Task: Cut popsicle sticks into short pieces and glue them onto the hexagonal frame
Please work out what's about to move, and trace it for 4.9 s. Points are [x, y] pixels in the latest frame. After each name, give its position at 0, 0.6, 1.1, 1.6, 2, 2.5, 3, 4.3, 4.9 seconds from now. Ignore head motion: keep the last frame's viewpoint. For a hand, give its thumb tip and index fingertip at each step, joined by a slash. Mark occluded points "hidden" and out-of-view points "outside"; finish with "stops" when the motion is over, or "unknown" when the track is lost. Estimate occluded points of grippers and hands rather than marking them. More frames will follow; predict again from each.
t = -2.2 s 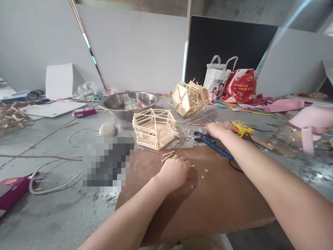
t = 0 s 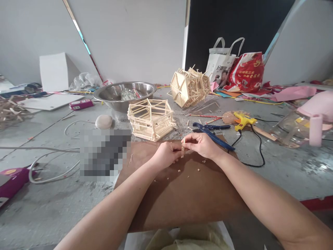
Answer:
thin wooden stick: [184, 147] [187, 136] [186, 133] [182, 137] [179, 141] [183, 143] [184, 144] [186, 144] [185, 147]
bunch of short wooden sticks: [181, 149] [178, 143] [179, 143] [179, 144] [179, 148] [181, 149] hidden [170, 147] hidden
left hand: [185, 153]/[185, 158] [182, 142]/[182, 143] [181, 141]/[182, 145] [181, 140]/[182, 141] [183, 145]/[183, 147] [182, 151]/[182, 153] [182, 151]/[181, 156] [161, 151]/[168, 150] [185, 154]/[186, 155]
right hand: [184, 146]/[183, 146] [194, 131]/[194, 129] [195, 130]/[195, 127] [186, 139]/[188, 137] [181, 149]/[180, 149] [180, 154]/[182, 155] [185, 148]/[182, 145] [184, 146]/[185, 146] [181, 150]/[183, 151]

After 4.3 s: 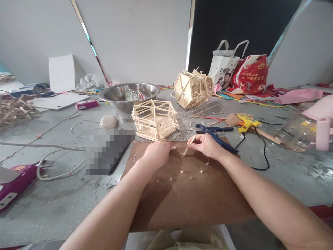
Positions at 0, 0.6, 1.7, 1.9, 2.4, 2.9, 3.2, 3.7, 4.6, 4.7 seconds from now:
blue cutting pliers: [214, 134] [214, 134] [214, 134] [208, 132] [216, 118] [208, 122] [206, 124] [211, 126] [190, 141] [191, 141]
thin wooden stick: [189, 145] [188, 148] [186, 145] [186, 145] [184, 142] [184, 140] [187, 142] [183, 137] [183, 133] [183, 133]
left hand: [164, 152]/[171, 151] [188, 155]/[189, 156] [188, 152]/[185, 159] [187, 151]/[185, 158] [187, 150]/[186, 155] [189, 149]/[189, 154] [192, 150]/[192, 155] [186, 145]/[185, 152] [175, 141]/[175, 140] [176, 141]/[175, 141]
right hand: [188, 147]/[188, 147] [185, 151]/[187, 152] [192, 140]/[192, 140] [207, 137]/[209, 130] [217, 127]/[219, 126] [209, 135]/[208, 134] [206, 138]/[198, 132] [203, 139]/[202, 127] [196, 150]/[192, 132] [197, 149]/[192, 132]

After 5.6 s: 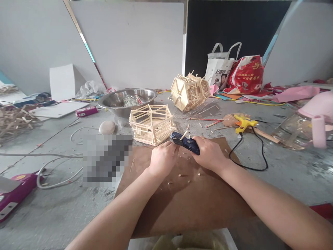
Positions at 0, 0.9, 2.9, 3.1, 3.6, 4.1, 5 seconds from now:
blue cutting pliers: [188, 144] [199, 139] [208, 136] stops
thin wooden stick: [183, 137] [177, 145] hidden hidden hidden hidden hidden
thin wooden stick: [213, 125] [213, 125] hidden [207, 116] [185, 149] [187, 146] [199, 130]
bunch of short wooden sticks: hidden hidden [179, 146] [179, 142] [181, 149] [185, 152] [172, 148]
left hand: [178, 146]/[175, 151] [176, 148]/[174, 155] [178, 148]/[180, 150] [180, 147]/[181, 150] [183, 153]/[185, 155] [189, 156]/[188, 160] [178, 141]/[178, 146]
right hand: [192, 149]/[192, 140] [198, 146]/[204, 144] unknown

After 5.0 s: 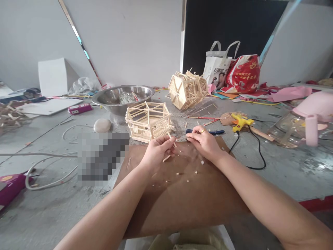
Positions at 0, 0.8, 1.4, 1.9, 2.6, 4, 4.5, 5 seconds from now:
blue cutting pliers: [209, 133] [209, 133] [209, 133] [209, 133] [209, 133] [192, 142] [189, 143] [190, 143]
thin wooden stick: [197, 128] [187, 139] [184, 141] [183, 141] [182, 141] [178, 135] [182, 135] [183, 136]
bunch of short wooden sticks: [170, 147] [174, 147] [180, 148] [180, 148] [180, 149] hidden hidden hidden
left hand: [176, 140]/[175, 145] [175, 151]/[178, 155] [182, 152]/[184, 154] [183, 152]/[184, 155] [183, 152]/[183, 155] [175, 146]/[174, 151] [177, 147]/[176, 150] [178, 147]/[177, 151]
right hand: [190, 139]/[186, 137] [184, 144]/[183, 143] [183, 146]/[179, 149] [182, 147]/[178, 148] [183, 145]/[182, 144] [201, 150]/[197, 136] [199, 152]/[195, 139] [199, 151]/[197, 143]

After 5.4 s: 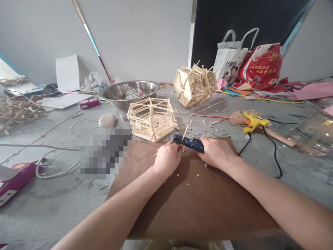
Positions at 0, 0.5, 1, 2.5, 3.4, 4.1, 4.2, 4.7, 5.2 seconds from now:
blue cutting pliers: [193, 144] [191, 141] [191, 145] [209, 135] stops
thin wooden stick: [185, 134] [183, 135] [184, 130] [177, 132] [181, 148] [180, 149] [181, 149] [184, 151] [184, 151]
left hand: [180, 147]/[180, 153] [180, 147]/[180, 153] [179, 148]/[179, 153] [173, 143]/[174, 142] [182, 151]/[182, 156] [182, 151]/[183, 152] [183, 152]/[184, 154] [185, 155]/[183, 158] [185, 154]/[184, 158]
right hand: [201, 150]/[202, 146] [189, 146]/[203, 150] [187, 138]/[204, 158] [181, 132]/[180, 134] [182, 148]/[180, 148] [183, 147]/[179, 145] [183, 149]/[180, 147] [184, 153]/[184, 152] [185, 152]/[185, 152]

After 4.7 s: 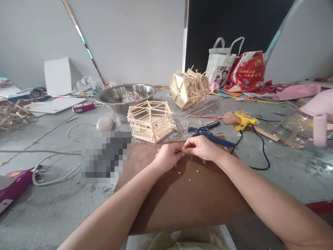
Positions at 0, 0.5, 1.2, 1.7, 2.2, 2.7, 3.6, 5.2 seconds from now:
blue cutting pliers: [206, 133] [206, 133] [205, 134] [205, 134] [200, 129] [187, 140] [188, 139] [193, 136]
thin wooden stick: [184, 149] [184, 149] [178, 143] [177, 143] [173, 137] [173, 137] hidden [174, 138]
left hand: [185, 154]/[182, 157] [185, 153]/[184, 157] [182, 147]/[182, 149] [182, 144]/[180, 148] [174, 141]/[173, 150] [172, 143]/[173, 146] [175, 143]/[175, 149] [175, 143]/[177, 142]
right hand: [184, 152]/[184, 151] [185, 150]/[184, 151] [216, 143]/[206, 127] [213, 140]/[207, 127] [206, 137]/[203, 123] [196, 148]/[192, 133] [197, 147]/[195, 140] [198, 143]/[194, 131]

